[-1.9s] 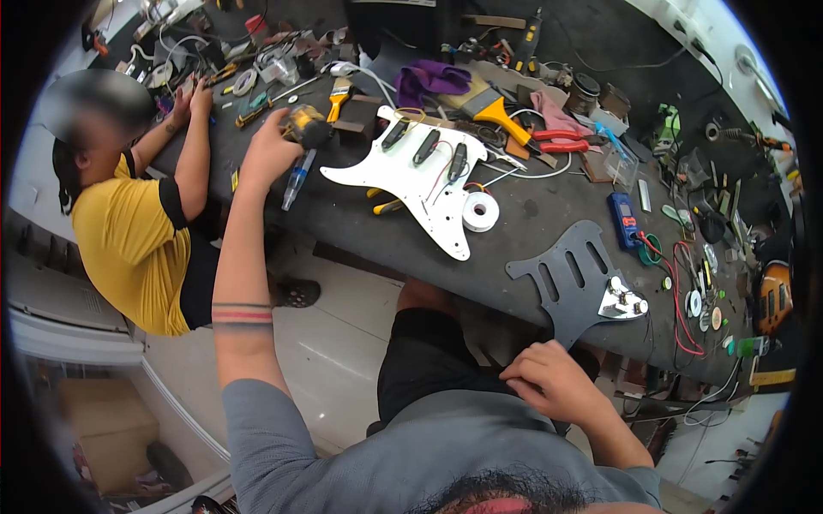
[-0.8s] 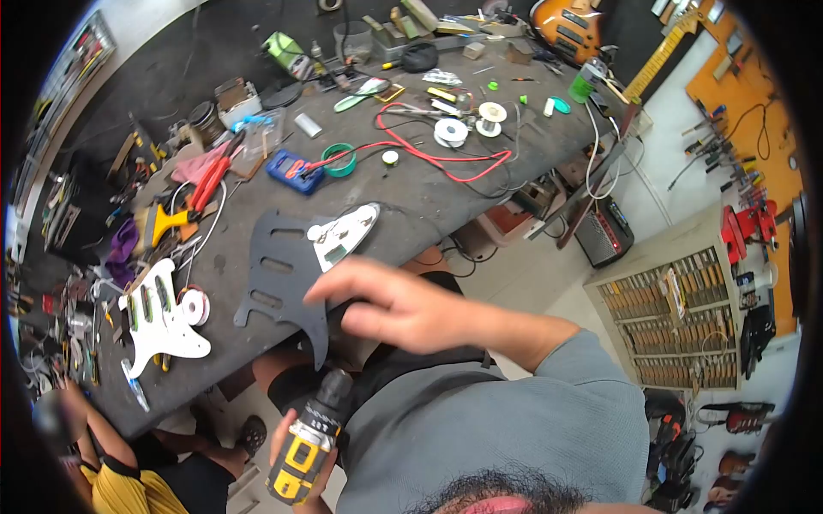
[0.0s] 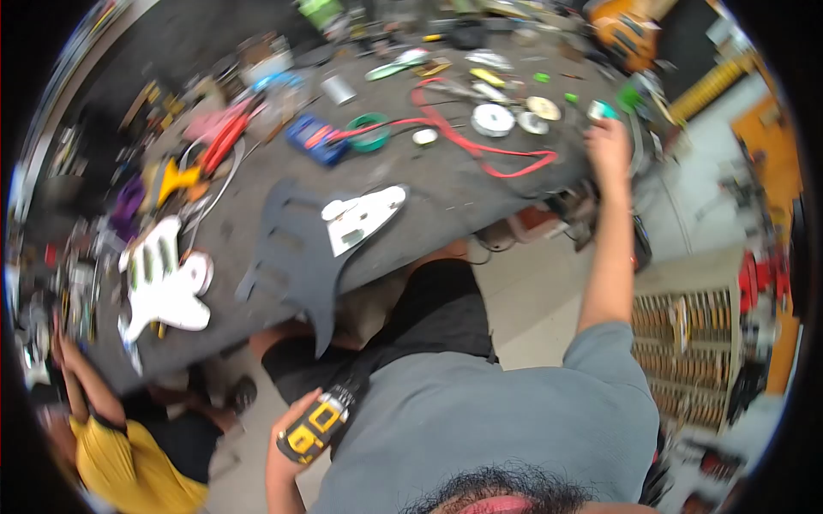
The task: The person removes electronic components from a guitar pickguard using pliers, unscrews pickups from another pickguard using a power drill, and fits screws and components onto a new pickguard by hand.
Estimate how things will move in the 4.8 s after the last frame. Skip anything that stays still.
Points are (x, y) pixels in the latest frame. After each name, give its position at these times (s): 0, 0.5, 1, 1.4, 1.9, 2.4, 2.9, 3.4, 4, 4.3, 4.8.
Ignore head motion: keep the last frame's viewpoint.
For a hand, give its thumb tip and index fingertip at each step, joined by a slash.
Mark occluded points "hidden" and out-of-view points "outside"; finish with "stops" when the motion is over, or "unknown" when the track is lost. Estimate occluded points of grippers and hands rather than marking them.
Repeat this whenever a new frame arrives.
yellow and black cordless drill: (319, 421) (318, 444) (316, 459) (337, 419) (329, 426) (332, 419) (340, 423) (299, 422) (216, 460) (218, 453) (209, 440)
white pickguard with green pickups: (158, 285) (158, 285) (158, 285) (158, 285) (158, 285) (158, 285) (158, 285) (158, 285) (158, 285) (156, 286) (125, 267)
screwdriver bit: hidden (401, 274) (326, 322) (282, 349) (301, 333) (315, 321) (327, 312) (252, 319) (152, 402) (162, 398) (156, 378)
green single-coil pickup: (167, 257) (167, 257) (167, 257) (167, 257) (167, 257) (167, 257) (167, 257) (167, 257) (167, 257) (164, 256) (199, 298)
left hand: (336, 440)/(321, 397) (338, 453)/(298, 407) (321, 442)/(284, 447) (330, 409)/(304, 399) (321, 408)/(302, 407) (327, 403)/(312, 404) (333, 404)/(313, 392) (301, 405)/(265, 401) (220, 444)/(192, 458) (225, 440)/(198, 452) (216, 428)/(187, 440)
right hand: (595, 127)/(595, 121) (432, 208)/(377, 258) (269, 326)/(273, 383) (292, 312)/(267, 365) (313, 287)/(296, 336) (304, 294)/(295, 336) (265, 370)/(255, 356) (200, 386)/(190, 375) (197, 326)/(172, 322) (192, 308)/(163, 317) (132, 284)/(120, 287)

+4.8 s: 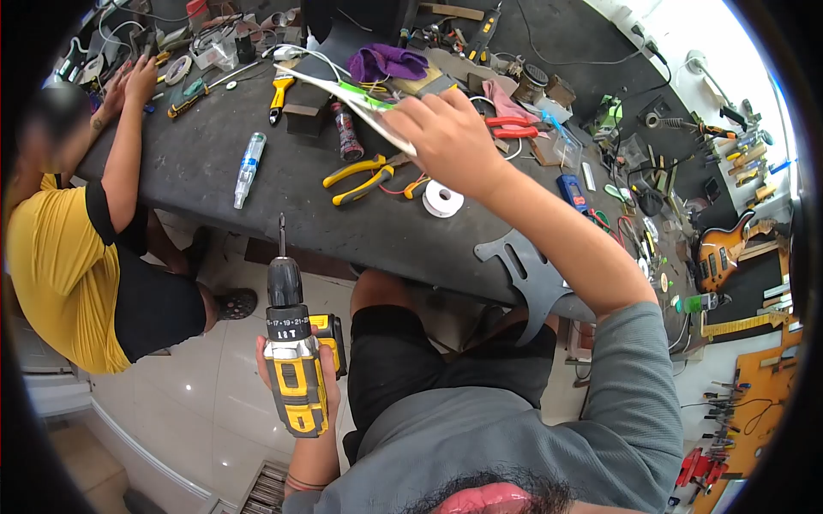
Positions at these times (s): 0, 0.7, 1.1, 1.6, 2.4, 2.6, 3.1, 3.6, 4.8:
yellow and black cordless drill: (296, 356) (334, 454) (483, 459) (479, 462) (491, 468) (495, 472) (492, 476) (482, 478) (477, 480)
white pickguard with green pickups: (360, 105) (569, 335) (539, 400) (536, 394) (534, 398) (532, 401) (528, 401) (521, 398) (515, 396)
screwdriver bit: (282, 235) (347, 328) (547, 419) (533, 417) (538, 419) (539, 423) (538, 425) (521, 424) (516, 423)
green single-coil pickup: (485, 229) (582, 379) (545, 427) (546, 422) (546, 424) (545, 426) (540, 427) (535, 429) (527, 424)
left hand: (315, 348)/(258, 337) (358, 476)/(350, 402) (483, 460)/(500, 438) (480, 456)/(492, 438) (485, 458)/(505, 433) (483, 466)/(512, 436) (486, 469)/(511, 445) (473, 469)/(497, 446) (470, 472)/(489, 449)
right hand: (407, 135)/(398, 122) (638, 350)/(627, 348) (568, 407)/(560, 407) (560, 414)/(561, 411) (556, 422)/(559, 417) (555, 425)/(560, 421) (558, 425)/(557, 421) (553, 424)/(550, 417) (552, 409)/(542, 405)

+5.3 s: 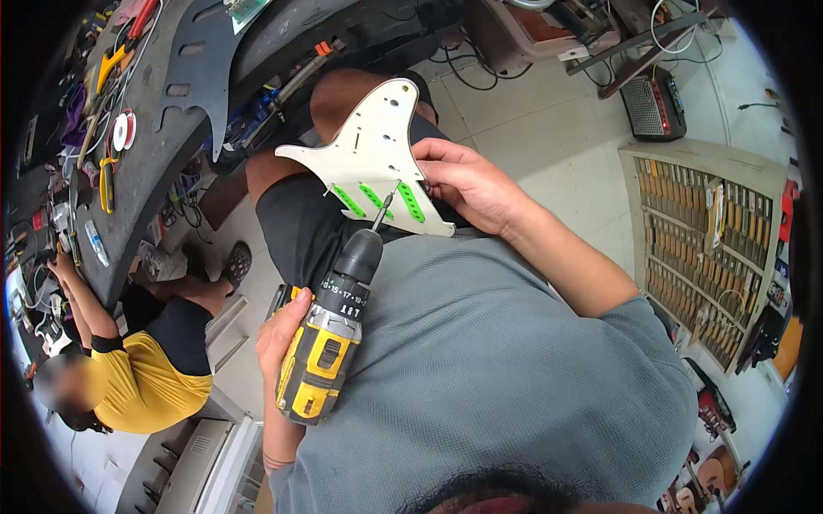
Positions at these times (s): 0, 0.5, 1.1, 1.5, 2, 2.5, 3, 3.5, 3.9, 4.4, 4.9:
yellow and black cordless drill: (324, 337) (330, 334) (322, 325) (327, 329) (339, 333) (338, 336) (336, 337) (337, 340) (341, 344) (324, 352) (96, 264)
screwdriver bit: (383, 212) (404, 237) (403, 230) (406, 230) (411, 231) (412, 232) (411, 231) (409, 235) (405, 236) (397, 243) hidden
green single-coil pickup: (410, 202) (406, 189) (407, 189) (408, 190) (410, 193) (412, 193) (410, 190) (409, 188) (409, 186) stops
left hand: (328, 325)/(304, 289) (337, 326)/(329, 285) (329, 321)/(323, 280) (334, 324)/(327, 283) (342, 325)/(340, 283) (342, 326)/(339, 285) (341, 327)/(340, 283) (341, 326)/(339, 284) (345, 329)/(340, 289) (335, 338)/(324, 301) (122, 262)/(85, 259)

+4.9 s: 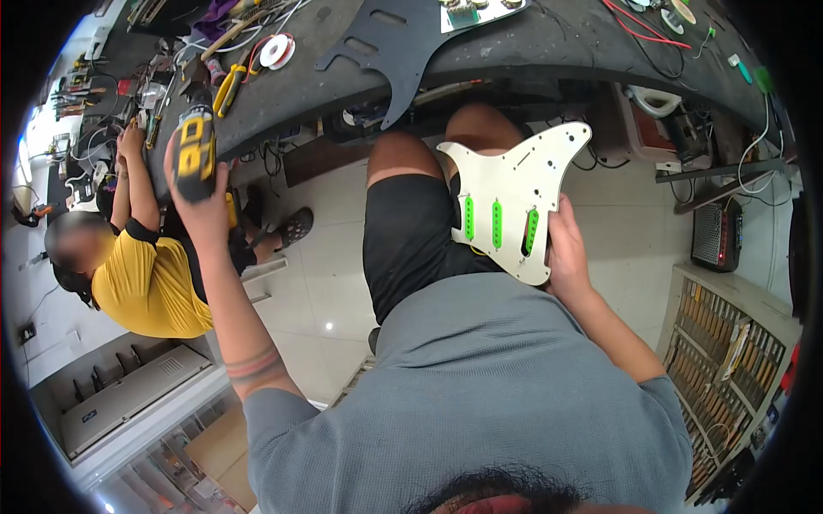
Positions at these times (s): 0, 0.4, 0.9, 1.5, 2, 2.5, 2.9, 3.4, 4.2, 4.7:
yellow and black cordless drill: (197, 154) (221, 104) stops
white pickguard with green pickups: (508, 199) (513, 194) (515, 192) (528, 180) (524, 180) (520, 180) (525, 176) (523, 177) (506, 178) (510, 174)
green single-coil pickup: (531, 229) (529, 230) (529, 228) (533, 228) (532, 228) (532, 229) (533, 234) (533, 227) (544, 219) (551, 224)
long metal screw: (522, 261) (522, 261) (523, 259) hidden hidden hidden hidden hidden (524, 244) (533, 236)
left hand: (223, 168)/(183, 143) (223, 122)/(202, 87) (239, 115)/(224, 84) (531, 212)/(531, 205) (523, 217)/(512, 214) (527, 212)/(522, 209) (536, 205)/(527, 200) (529, 205)/(513, 223) (503, 245)/(499, 237) (516, 250)/(518, 241)
right hand: (548, 207)/(533, 194) (548, 208)/(530, 189) (550, 201)/(529, 194) (553, 202)/(535, 198) (552, 203)/(535, 200) (552, 202)/(534, 199) (554, 201)/(534, 198) (552, 200)/(535, 200) (559, 191)/(542, 191) (550, 187)/(546, 194)

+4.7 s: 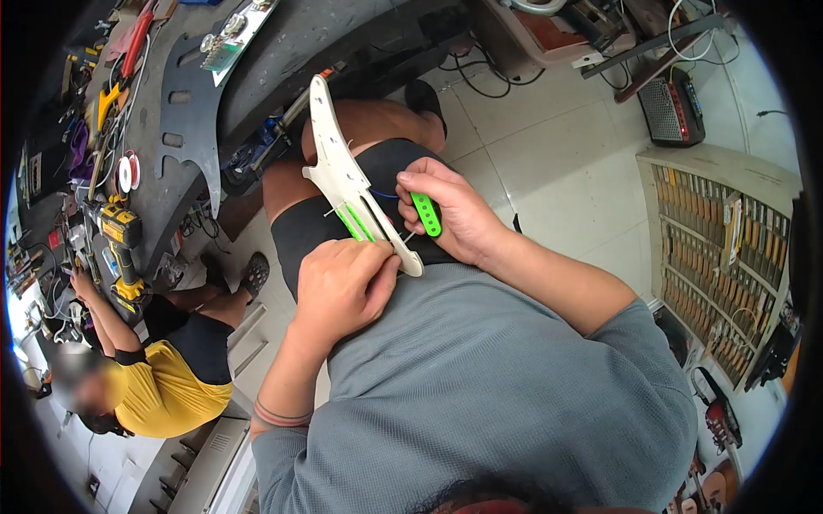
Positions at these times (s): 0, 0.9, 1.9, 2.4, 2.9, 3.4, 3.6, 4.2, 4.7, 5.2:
white pickguard with green pickups: (350, 186) (359, 181) (346, 189) (198, 313) hidden (118, 35) (118, 37) (119, 51) (111, 69) (99, 79)
green single-coil pickup: (426, 213) (427, 223) (467, 191) (475, 198) (437, 184) outside outside outside outside outside
left hand: (393, 262)/(388, 255) (399, 260)/(403, 248) (419, 285)/(398, 246) (353, 410)/(308, 349) unknown
right hand: (405, 173)/(408, 180) (411, 180)/(405, 193) (449, 149)/(451, 164) (455, 154)/(457, 170) (416, 129)/(416, 149) outside outside outside outside outside

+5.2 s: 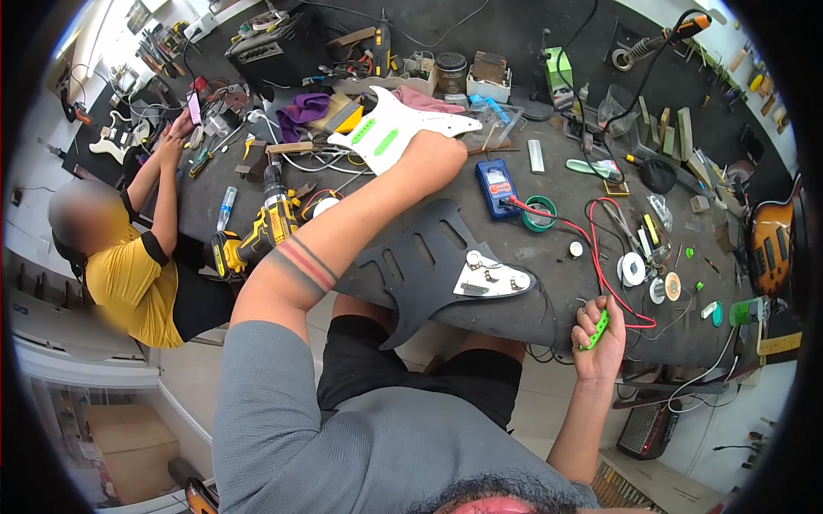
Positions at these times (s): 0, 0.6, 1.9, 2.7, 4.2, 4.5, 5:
green single-coil pickup: (597, 329) (596, 329) (576, 282) (571, 294) stops
long metal screw: hidden hidden hidden (469, 317) hidden hidden (401, 341)
long metal screw: hidden hidden hidden (469, 293) (396, 275) (405, 278) (441, 337)
left hand: (447, 159)/(446, 156) (496, 218)/(502, 226) (478, 314)/(476, 312) (468, 283)/(475, 298) (390, 281)/(405, 253) (398, 273)/(411, 258) (434, 340)/(424, 313)
right hand: (614, 297)/(604, 304) (615, 296)/(605, 302) (566, 264)/(572, 270) (592, 269)/(591, 263) (605, 301)/(604, 291) (604, 303)/(605, 292) (445, 348)/(447, 332)

